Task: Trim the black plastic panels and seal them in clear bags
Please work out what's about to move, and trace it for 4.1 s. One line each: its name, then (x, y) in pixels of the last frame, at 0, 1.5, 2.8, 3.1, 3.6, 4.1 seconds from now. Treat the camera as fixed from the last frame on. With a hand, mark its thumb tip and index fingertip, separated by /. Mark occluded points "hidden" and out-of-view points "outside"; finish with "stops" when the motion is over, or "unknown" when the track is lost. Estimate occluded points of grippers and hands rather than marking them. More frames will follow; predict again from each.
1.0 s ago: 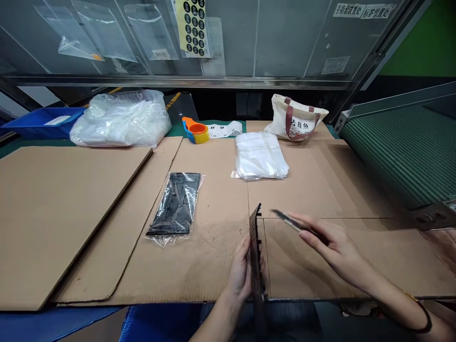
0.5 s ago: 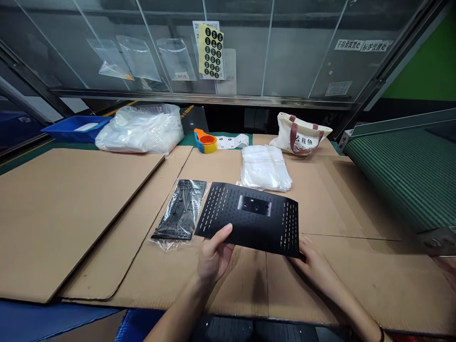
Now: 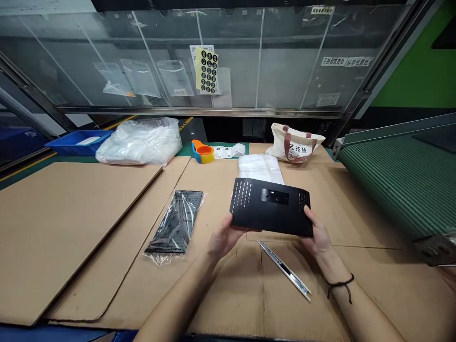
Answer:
black perforated plastic panel: (271, 207) (265, 215) (268, 213) (296, 188) (310, 186) (308, 186)
left hand: (234, 212)/(248, 209) (232, 206)/(232, 206) (241, 226)/(224, 199) (240, 217)/(234, 197) (251, 193)/(254, 198) (253, 187)/(253, 186)
right hand: (303, 207)/(295, 205) (290, 220)/(282, 220) (295, 219)/(288, 210) (302, 209)/(301, 206) (312, 203)/(312, 197) (309, 205)/(307, 200)

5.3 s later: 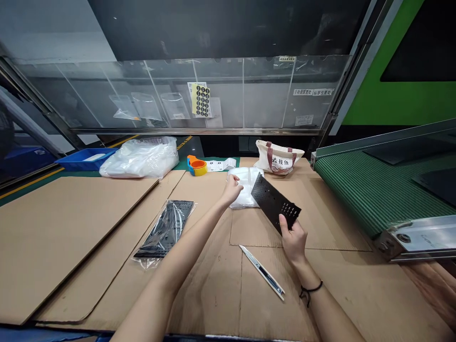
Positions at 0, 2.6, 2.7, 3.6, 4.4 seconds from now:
black perforated plastic panel: (275, 203) (240, 244) (237, 244) (249, 233) (214, 231)
clear plastic bag: hidden (243, 243) (243, 243) (245, 236) (216, 239)

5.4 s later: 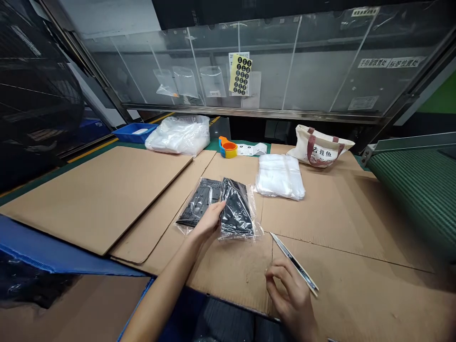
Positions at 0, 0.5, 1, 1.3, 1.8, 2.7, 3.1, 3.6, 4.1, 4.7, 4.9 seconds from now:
black perforated plastic panel: hidden hidden hidden hidden hidden hidden outside outside outside (261, 229) (256, 241)
left hand: (230, 200)/(225, 213) (218, 208)/(222, 210) (235, 219)/(233, 203) (209, 223)/(207, 208) (197, 229)/(199, 221) (191, 238)/(194, 234) (220, 243)/(226, 234) unknown
right hand: (271, 274)/(265, 280) (278, 276)/(273, 280) (281, 276)/(276, 279) (281, 273)/(276, 276) (280, 274)/(275, 274) (286, 273)/(282, 270) (348, 262)/(344, 254) outside outside (266, 263)/(260, 237) (276, 274)/(273, 241)

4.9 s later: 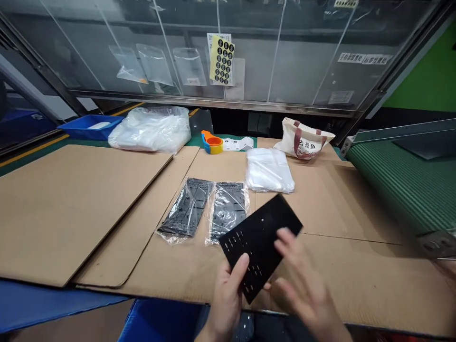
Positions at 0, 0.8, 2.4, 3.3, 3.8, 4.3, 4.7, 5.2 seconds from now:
black perforated plastic panel: (260, 246) (292, 271) (289, 262) (285, 259) (285, 261) (309, 260) (308, 256) (307, 253)
left hand: (246, 257)/(250, 254) (234, 249)/(265, 278) unknown
right hand: (279, 275)/(275, 242) (348, 258)/(330, 253) (344, 250)/(319, 247) (346, 264)/(317, 264) (315, 280)/(307, 259) (341, 266)/(374, 248) (336, 264)/(360, 241) (339, 262)/(354, 240)

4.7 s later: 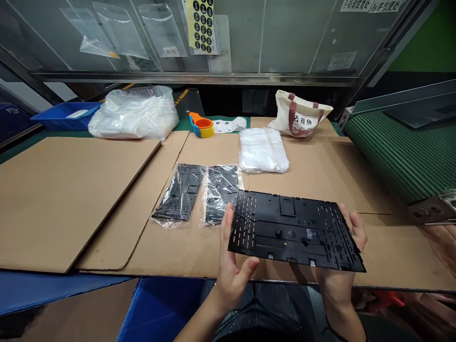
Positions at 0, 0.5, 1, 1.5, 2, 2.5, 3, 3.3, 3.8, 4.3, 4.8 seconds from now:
black perforated plastic panel: (294, 230) (294, 227) (289, 230) (273, 228) (283, 213) (314, 167) (314, 169) (302, 170) (289, 178) (290, 174) (315, 167)
left hand: (254, 257)/(230, 212) (258, 251)/(233, 211) (237, 238)/(225, 208) (230, 231)/(218, 205) (223, 210)/(223, 182) (259, 169)/(259, 168) (259, 158)/(255, 156) (262, 157)/(259, 154) (262, 157)/(258, 154) (265, 142)/(261, 141) (252, 142)/(248, 144)
right hand: (324, 235)/(349, 213) (327, 233)/(343, 212) (307, 241)/(353, 218) (301, 247)/(341, 222) (319, 232)/(312, 225) (328, 187)/(324, 186) (325, 190)/(322, 188) (315, 194)/(310, 189) (301, 200)/(297, 198) (299, 198)/(296, 199) (322, 191)/(317, 189)

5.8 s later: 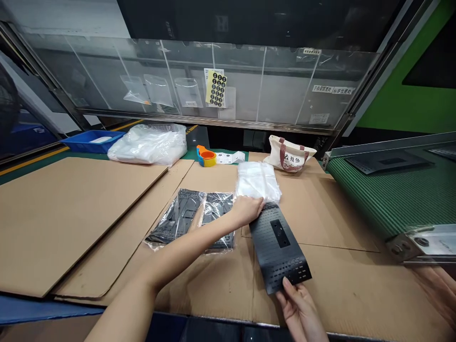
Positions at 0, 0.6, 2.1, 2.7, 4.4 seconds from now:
black perforated plastic panel: (278, 245) (268, 243) (242, 225) (215, 211) (168, 219)
clear plastic bag: (258, 190) (256, 201) (249, 228) (213, 214) (167, 221)
left hand: (264, 204)/(263, 201) (278, 219)/(278, 204) (240, 248)/(243, 236) (196, 221)/(199, 210) (238, 279)/(243, 269)
right hand: (285, 282)/(288, 276) (275, 271)/(280, 264) (267, 261)/(260, 253) (261, 266)/(260, 271) (348, 170)/(361, 160)

